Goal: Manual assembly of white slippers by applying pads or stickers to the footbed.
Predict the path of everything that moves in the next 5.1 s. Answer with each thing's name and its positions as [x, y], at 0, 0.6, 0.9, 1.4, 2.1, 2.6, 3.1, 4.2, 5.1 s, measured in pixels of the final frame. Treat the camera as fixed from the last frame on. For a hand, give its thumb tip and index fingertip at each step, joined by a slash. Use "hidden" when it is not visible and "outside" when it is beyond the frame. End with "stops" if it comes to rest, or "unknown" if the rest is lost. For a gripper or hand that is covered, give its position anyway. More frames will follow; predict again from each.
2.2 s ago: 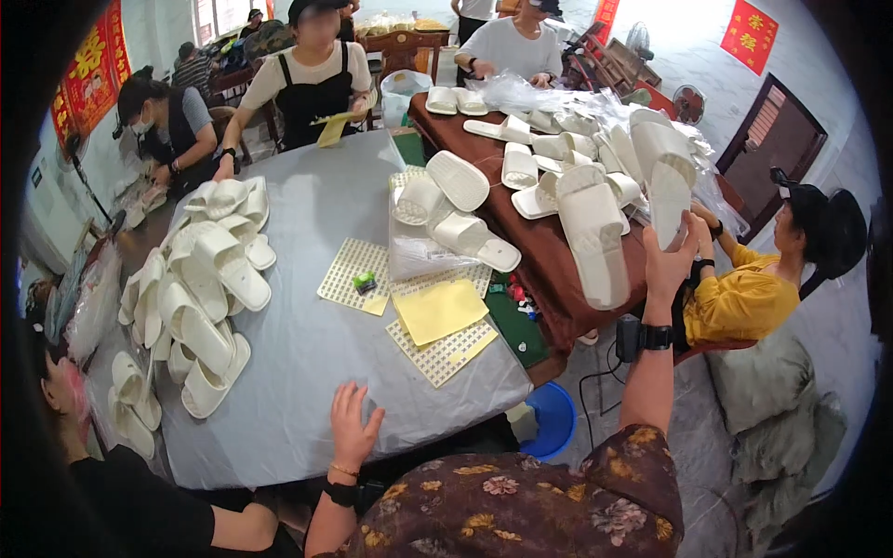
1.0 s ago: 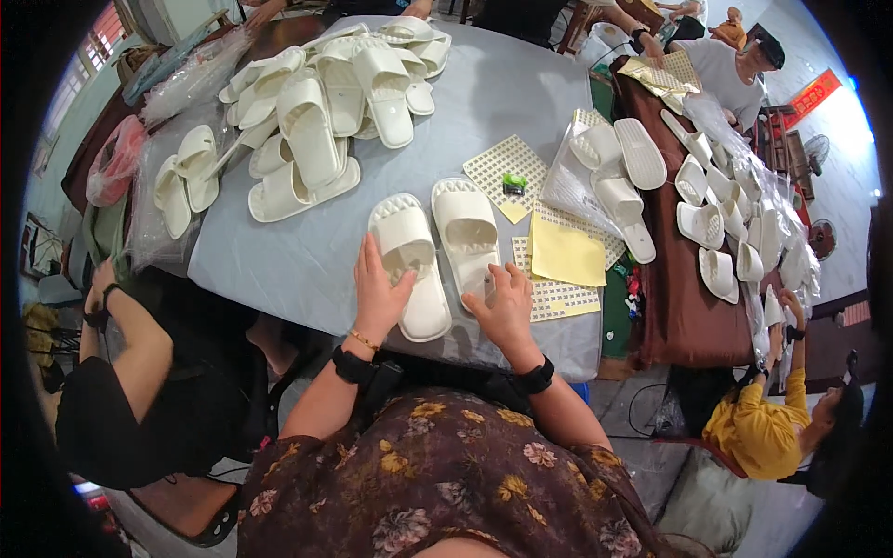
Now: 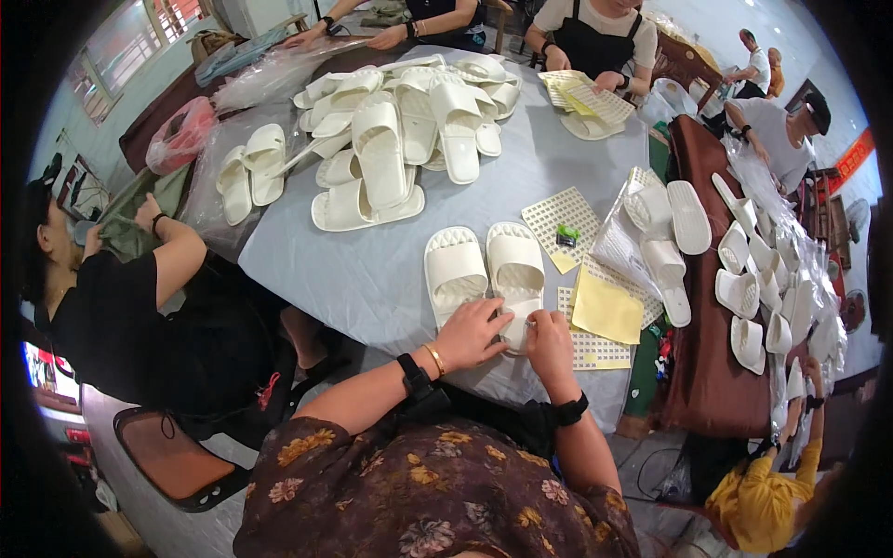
white slipper, left foot: [456, 283] [456, 283] [456, 283] [456, 283] [456, 283] [456, 283] [456, 283] [452, 288] [434, 294]
white slipper, right foot: [516, 279] [516, 279] [516, 279] [516, 279] [516, 279] [516, 279] [516, 279] [516, 279] [497, 291]
left hand: [504, 346]/[510, 314] [500, 344]/[507, 313] [500, 345]/[507, 314] [501, 344]/[508, 314] [502, 346]/[509, 315] [502, 345]/[509, 314] [511, 342]/[513, 305] [500, 317]/[490, 283] [502, 309]/[475, 294]
right hand: [533, 329]/[533, 320] [530, 328]/[529, 319] [531, 325]/[530, 319] [532, 323]/[532, 321] [522, 301]/[523, 298] [525, 294]/[532, 288] [529, 316]/[536, 312] [531, 334]/[533, 331] [530, 334]/[532, 330]

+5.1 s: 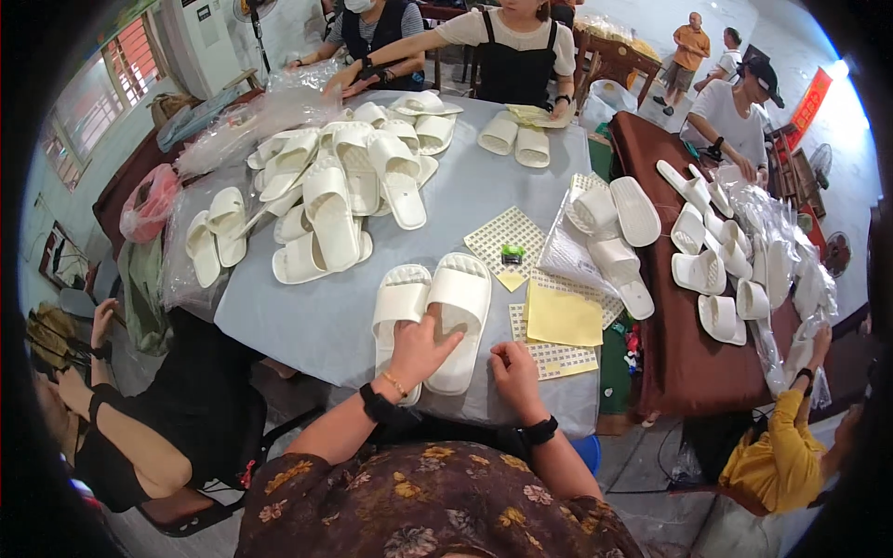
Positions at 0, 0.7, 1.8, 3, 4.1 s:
white slipper, left foot: [400, 332] [318, 158] stops
white slipper, right foot: [456, 321] [348, 142] hidden hidden hidden
white slipper, left foot: hidden [739, 335] [733, 340] [415, 352] [412, 315]
white slipper, right foot: hidden [713, 325] [709, 324] [467, 334] [473, 308]
left hand: [463, 338]/[437, 327] [394, 256]/[379, 221] [437, 371]/[431, 345] [389, 328]/[397, 321] [467, 369]/[478, 350]
right hand: [496, 357]/[498, 353] [504, 360]/[504, 356] [740, 337]/[747, 340] [490, 357]/[494, 342] [498, 329]/[504, 308]

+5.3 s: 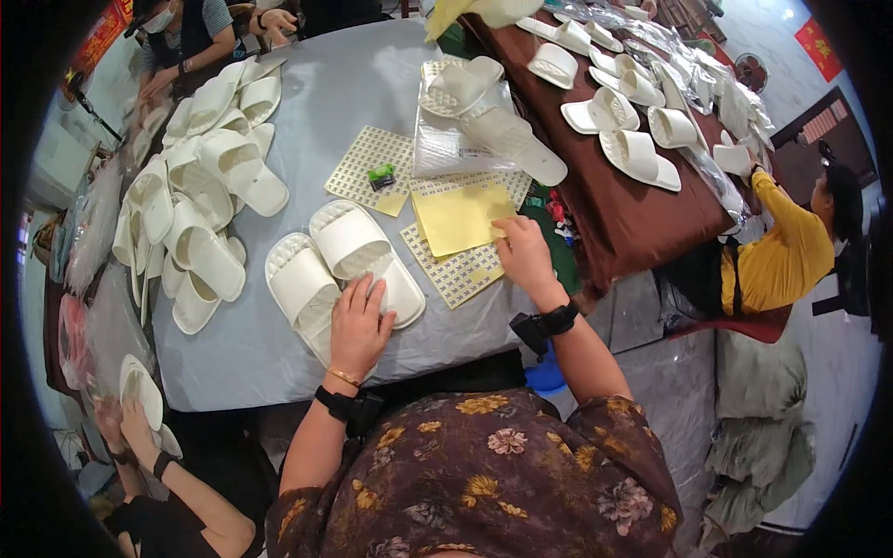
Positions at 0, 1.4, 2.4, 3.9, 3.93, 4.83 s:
yellow-backed sticker sheet: [463, 218] [480, 213] [418, 135] [459, 199] stops
right hand: [502, 239]/[500, 224] [449, 238]/[444, 224] [499, 162]/[490, 160] [457, 214]/[455, 201] stops

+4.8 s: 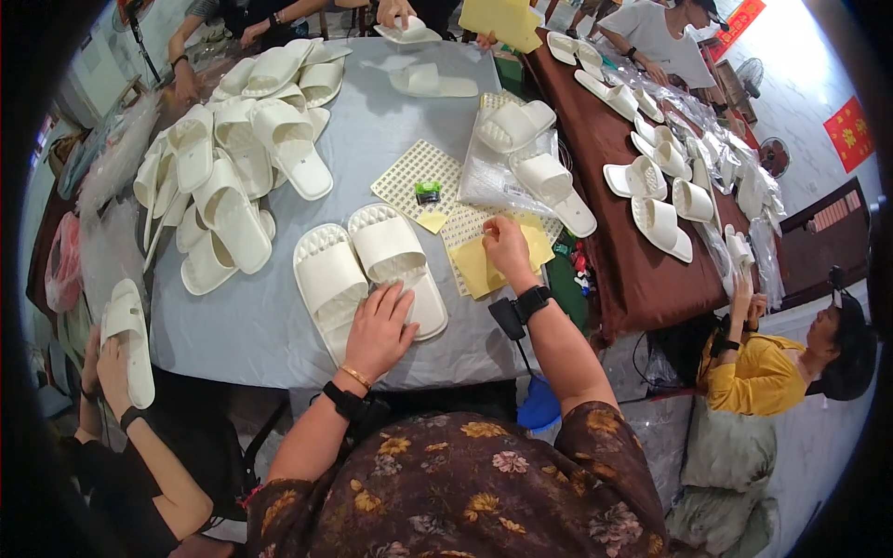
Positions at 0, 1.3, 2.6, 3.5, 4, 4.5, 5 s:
white slipper, left foot: [332, 287] [332, 287] [332, 287] [337, 297] [327, 308] [150, 137] hidden
white slipper, right foot: [398, 268] [398, 268] [398, 268] [398, 268] [387, 309] [202, 95] hidden
white slipper, left foot: [661, 229] [661, 229] [661, 229] [661, 229] [661, 229] [661, 229] [643, 215]
left hand: [413, 326]/[409, 294] [414, 326]/[409, 296] [416, 325]/[407, 296] [400, 314]/[381, 290] [396, 311]/[366, 310] [216, 188]/[199, 154] [351, 349]/[338, 319]
right hand: [486, 238]/[486, 230] [488, 236]/[490, 233] [420, 282]/[427, 274] [463, 282]/[464, 280] [466, 285]/[465, 282] [491, 264]/[489, 258] [646, 213]/[667, 209]

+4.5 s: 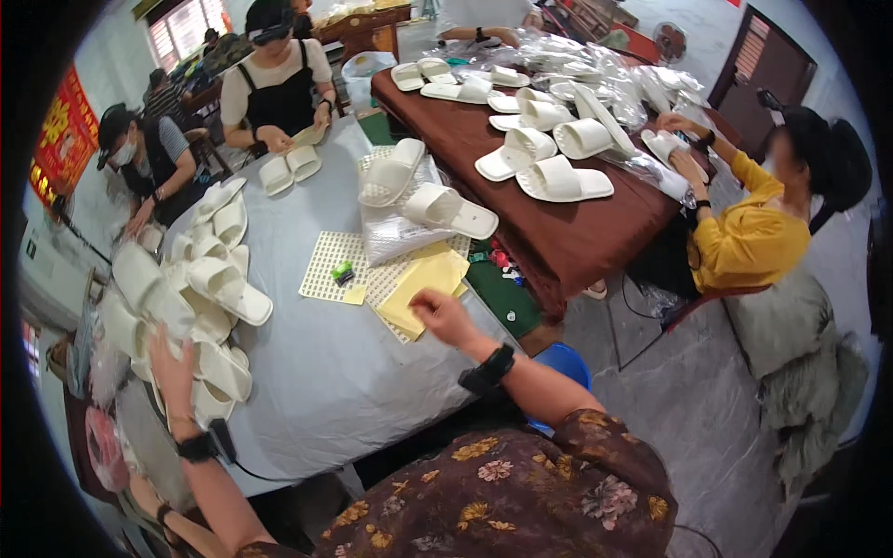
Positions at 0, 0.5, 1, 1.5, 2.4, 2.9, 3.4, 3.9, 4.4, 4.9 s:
white slipper, left foot: [564, 181] [547, 178] [517, 162] [341, 402] [331, 402] [349, 388] [334, 384] stops
white slipper, right foot: [513, 155] [513, 155] [489, 208] [366, 370] [380, 341] [377, 339] [366, 343] stops
left hand: [187, 347]/[163, 327] [348, 427]/[326, 407] [371, 411]/[348, 388] [324, 416]/[311, 397] [313, 407]/[297, 391] [350, 405]/[324, 385] [413, 391]/[407, 364] [402, 384]/[395, 364] stops
right hand: [417, 305]/[415, 301] [546, 175]/[566, 159] [555, 160]/[541, 142] [366, 421]/[347, 408] [379, 330]/[349, 317] [405, 329]/[397, 308] [403, 342]/[399, 339] stops

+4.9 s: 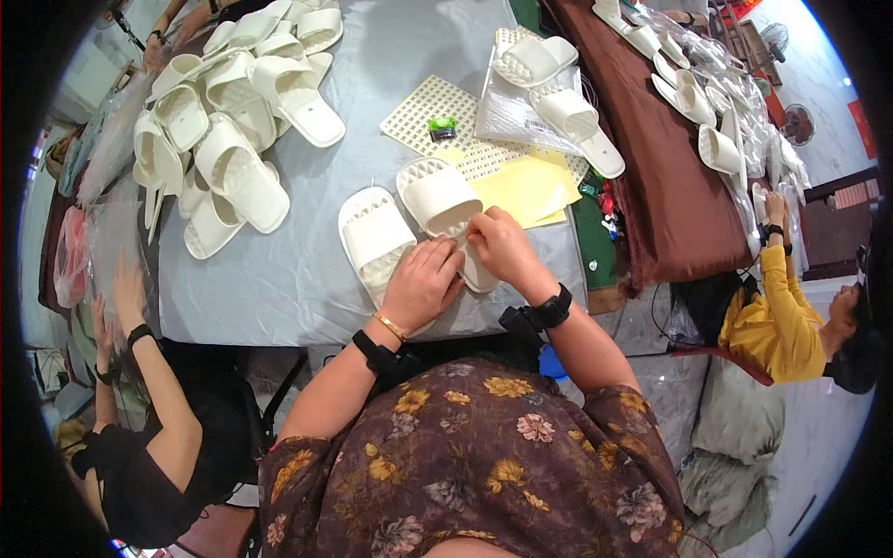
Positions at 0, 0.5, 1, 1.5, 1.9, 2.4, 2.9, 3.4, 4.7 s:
white slipper, left foot: [380, 247] [380, 247] [380, 247] [380, 247] [371, 243] [383, 249] [376, 245] [217, 119] hidden
white slipper, right foot: [446, 218] [446, 218] [446, 218] [446, 218] [446, 218] [446, 218] [434, 238] [267, 89] hidden
left hand: [458, 282]/[461, 253] [458, 282]/[461, 254] [454, 280]/[456, 254] [449, 276]/[438, 247] [452, 271]/[430, 233] [441, 285]/[417, 246] [452, 259]/[415, 238] [286, 129]/[253, 118] [414, 281]/[399, 253]
right hand: [473, 236]/[474, 233] [473, 231]/[476, 219] [491, 232]/[489, 220] [506, 239]/[505, 231] [506, 241]/[503, 235] [496, 239]/[493, 231] [494, 244]/[491, 236] [498, 239]/[495, 232] [679, 158]/[703, 149]

